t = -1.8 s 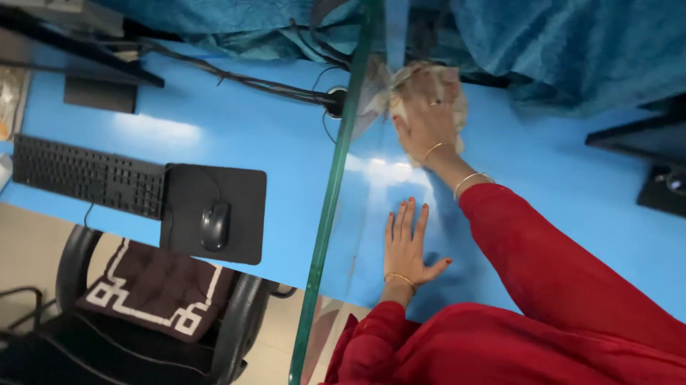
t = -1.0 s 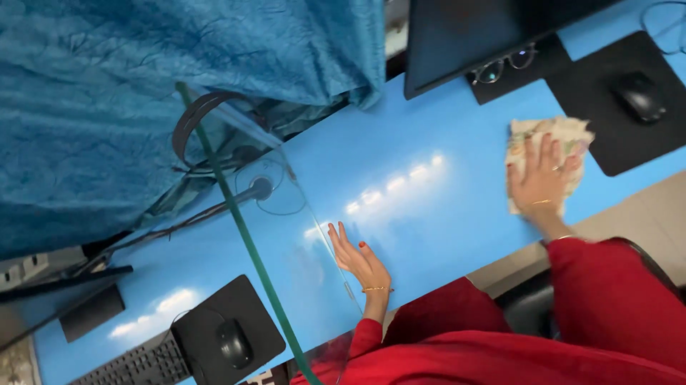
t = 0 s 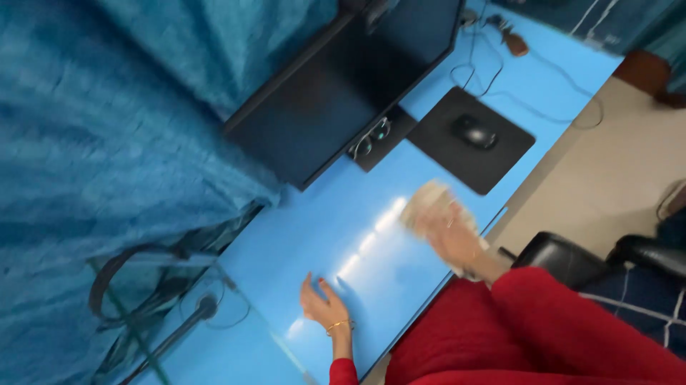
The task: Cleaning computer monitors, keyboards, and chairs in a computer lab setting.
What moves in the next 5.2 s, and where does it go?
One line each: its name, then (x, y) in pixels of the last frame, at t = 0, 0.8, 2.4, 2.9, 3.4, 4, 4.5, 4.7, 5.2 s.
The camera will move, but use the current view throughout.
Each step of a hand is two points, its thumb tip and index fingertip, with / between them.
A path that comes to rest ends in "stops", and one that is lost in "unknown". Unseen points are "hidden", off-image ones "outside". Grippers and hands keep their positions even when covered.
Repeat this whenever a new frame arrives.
floral cleaning cloth: (437, 217) (610, 100) (637, 75) (435, 168) (391, 241) outside outside (364, 355) (497, 287)
black mouse pad: (471, 140) (492, 131) (459, 161) (467, 144) stops
black wired mouse: (475, 133) (498, 119) (474, 147) (475, 126) stops
left hand: (320, 282)/(307, 275) (487, 154)/(477, 165) (445, 181)/(424, 183) (390, 238)/(377, 243) outside outside outside outside outside
right hand: (434, 237)/(423, 218) (633, 99)/(622, 114) (627, 104)/(625, 92) (456, 165)/(455, 168) (397, 261)/(378, 257) outside outside (376, 345)/(372, 346) (519, 286)/(509, 278)

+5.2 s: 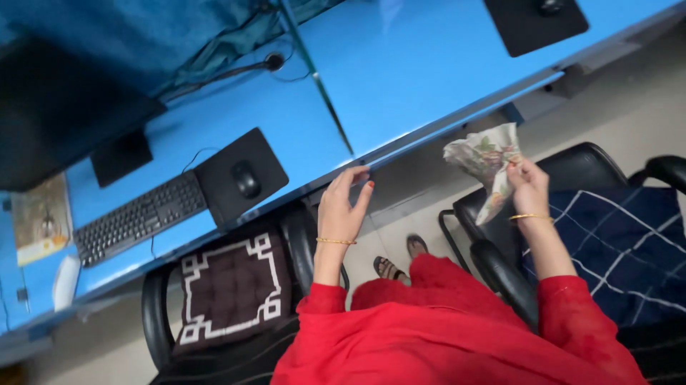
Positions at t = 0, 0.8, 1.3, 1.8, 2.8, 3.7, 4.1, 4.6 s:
floral cleaning cloth: (488, 163) outside outside outside outside outside outside outside
black chair with navy checked cushion: (595, 251) (595, 251) (595, 251) (595, 251) (591, 248) (562, 228) (552, 226) (557, 194)
left hand: (368, 184)/(363, 171) (558, 237)/(559, 214) (607, 316)/(610, 295) outside outside outside outside outside
right hand: (508, 167)/(503, 158) outside outside outside outside outside outside outside

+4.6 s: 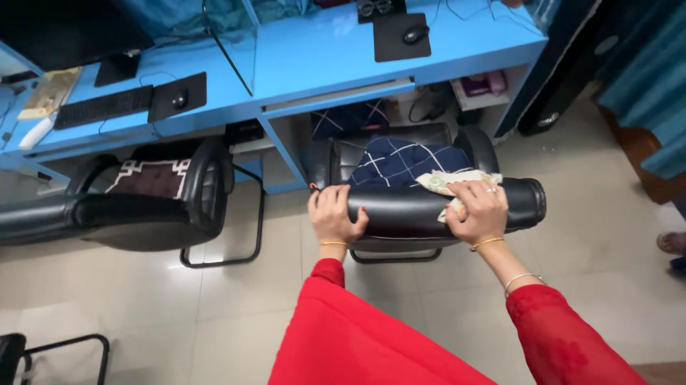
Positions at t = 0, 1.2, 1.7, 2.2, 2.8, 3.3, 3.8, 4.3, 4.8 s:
floral cleaning cloth: (456, 186) (465, 112) (367, 111) (293, 110) (2, 171) (41, 180) (55, 175) (79, 175) (106, 185)
black chair with navy checked cushion: (413, 190) (424, 143) (386, 152) stops
black armchair with orange tag: (129, 203) (129, 203) (129, 203) (129, 203) (129, 203) (144, 184) (143, 194) (134, 197) (150, 206)
brown cushion with white border pattern: (150, 179) (150, 179) (150, 179) (150, 179) (150, 179) (150, 179) (141, 168) (123, 174) (133, 187)
left hand: (363, 207)/(347, 186) (381, 164)/(362, 136) (167, 231)/(164, 221) (79, 238)/(74, 236) (25, 210)/(7, 219) outside outside outside outside
right hand: (448, 207)/(450, 188) (466, 131)/(462, 114) unknown

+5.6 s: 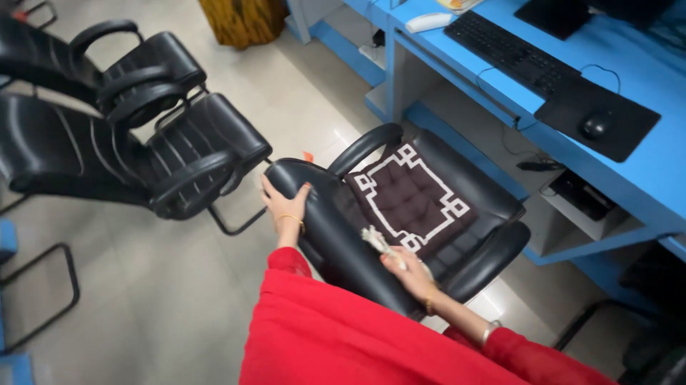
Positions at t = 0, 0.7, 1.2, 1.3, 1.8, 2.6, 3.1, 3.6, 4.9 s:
floral cleaning cloth: (384, 246) (368, 238) (368, 238) (365, 239) (369, 239) (446, 233) (451, 234) (456, 217) (394, 251)
black armchair with orange tag: (386, 225) (371, 227) (383, 224) (383, 225) (372, 228) (381, 215) (391, 229) (389, 209) (394, 233)
brown cushion with white border pattern: (409, 199) (399, 198) (416, 202) (415, 204) (402, 197) (422, 187) (426, 194) (431, 170) (394, 233)
left hand: (310, 186)/(259, 175) (284, 184)/(239, 186) (309, 194)/(265, 197) (310, 198)/(271, 200) (295, 198)/(258, 219) (297, 185)/(256, 199) (304, 194)/(266, 210) (300, 177)/(262, 194) (301, 205)/(266, 222)
right hand: (386, 261)/(388, 255) (377, 241)/(380, 248) (372, 238)/(380, 247) (367, 240)/(374, 248) (373, 237)/(369, 237) (410, 245)/(411, 243) (419, 248)/(398, 247) (412, 232)/(400, 228) (348, 210)/(353, 209)

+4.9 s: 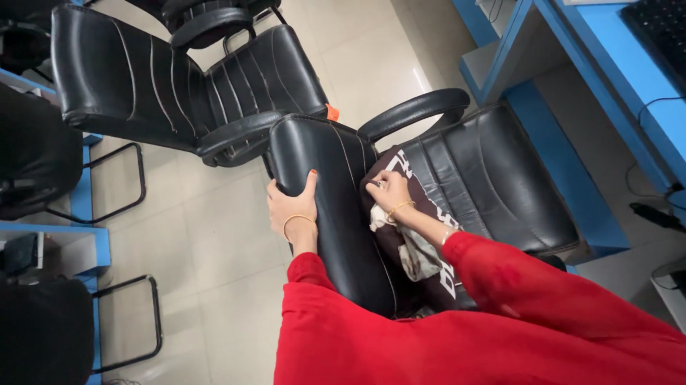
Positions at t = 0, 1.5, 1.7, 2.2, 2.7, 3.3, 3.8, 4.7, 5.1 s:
floral cleaning cloth: (407, 242) (537, 192) (600, 175) outside outside outside outside outside outside
black armchair with orange tag: (413, 209) (385, 172) (350, 148) (350, 148) (350, 148) (350, 148) (350, 148) hidden hidden
brown cushion with white border pattern: (413, 219) (410, 153) (410, 153) (410, 153) (410, 153) hidden hidden hidden hidden
left hand: (313, 173)/(272, 181) (297, 134)/(259, 131) (370, 116)/(346, 97) outside outside outside outside outside outside
right hand: (368, 184)/(373, 183) (572, 174)/(567, 167) (628, 171)/(630, 160) outside outside outside outside outside outside

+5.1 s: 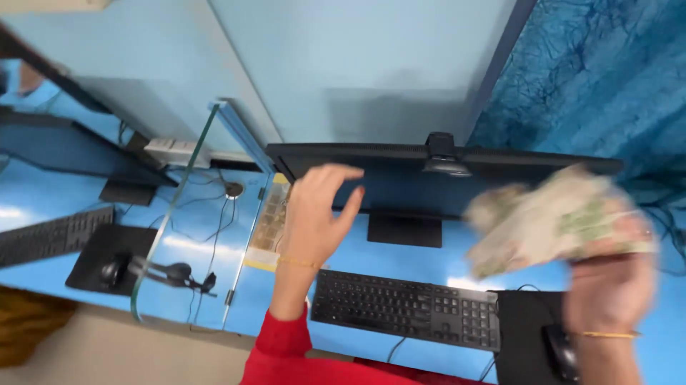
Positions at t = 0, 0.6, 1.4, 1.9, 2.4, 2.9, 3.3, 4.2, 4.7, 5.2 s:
floral cleaning cloth: (557, 219) (547, 156) (593, 169) (575, 151) (442, 154) (502, 156) (522, 153) (324, 159) (410, 151) (313, 160)
black clip-on webcam: (444, 156) (444, 156) (444, 156) (444, 156) (461, 162) (476, 168) (476, 156) stops
left hand: (367, 198)/(364, 179) (392, 126)/(373, 116) (394, 126)/(376, 127) (404, 126)/(387, 128) (398, 128)/(383, 137) (396, 128)/(381, 137) (346, 127)/(347, 122) (247, 145)/(284, 130) (287, 144)/(290, 134) (234, 156)/(266, 131)
right hand: (617, 230)/(597, 209) (512, 177)/(522, 134) (584, 174)/(586, 146) (545, 156)/(537, 130) (448, 181)/(414, 153) (511, 165)/(488, 156) (520, 149)/(535, 129) (294, 176)/(272, 145) (387, 173)/(377, 136) (283, 174)/(264, 147)

